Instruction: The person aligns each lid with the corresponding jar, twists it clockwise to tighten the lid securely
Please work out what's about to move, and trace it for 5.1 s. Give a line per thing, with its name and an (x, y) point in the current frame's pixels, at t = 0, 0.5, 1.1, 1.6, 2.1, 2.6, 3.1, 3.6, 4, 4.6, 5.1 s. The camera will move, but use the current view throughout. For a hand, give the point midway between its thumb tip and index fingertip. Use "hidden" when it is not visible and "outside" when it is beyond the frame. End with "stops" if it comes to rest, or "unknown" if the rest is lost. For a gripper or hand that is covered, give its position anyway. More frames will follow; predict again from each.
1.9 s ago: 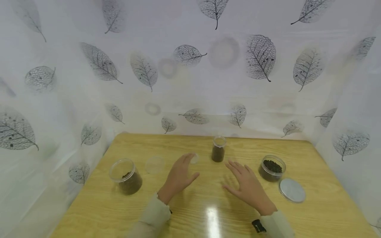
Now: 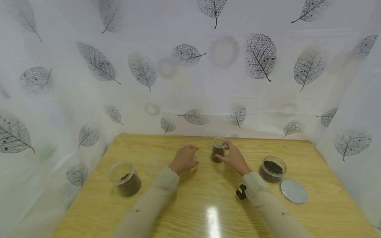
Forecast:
small clear jar with dark contents: (218, 151) (218, 151) (218, 151) (218, 151) (218, 151) (220, 153) (225, 157) (228, 163) (229, 169) (230, 173) (230, 176)
small clear plastic lid: (195, 159) (195, 159) (196, 158) (196, 159) (195, 159) (195, 159) (197, 163) (199, 166) (201, 169) (202, 172) (203, 171)
left hand: (198, 156) (196, 160) (196, 161) (196, 161) (197, 161) (198, 159) (200, 162) (203, 167) (205, 169) (206, 172) (208, 172)
right hand: (219, 148) (219, 149) (218, 149) (217, 148) (216, 150) (218, 152) (223, 159) (225, 167) (226, 172) (228, 176) (228, 178)

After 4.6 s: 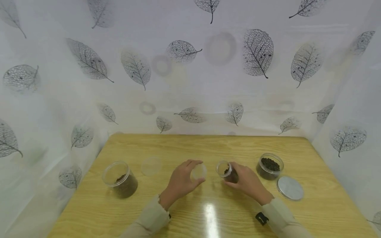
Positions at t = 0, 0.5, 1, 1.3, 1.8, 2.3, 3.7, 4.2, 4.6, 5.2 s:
small clear jar with dark contents: (228, 173) (228, 175) (228, 176) (230, 176) (232, 177) (232, 177) (238, 181) (239, 182) (239, 185) (238, 186)
small clear plastic lid: (199, 172) (201, 171) (209, 171) (215, 172) (222, 172) (223, 172) (230, 176) (233, 178) (233, 182) (235, 184)
left hand: (204, 172) (206, 171) (213, 171) (220, 170) (227, 171) (226, 172) (235, 178) (234, 180) (234, 183) (235, 186)
right hand: (226, 175) (226, 177) (226, 177) (227, 177) (227, 178) (227, 177) (232, 181) (234, 182) stops

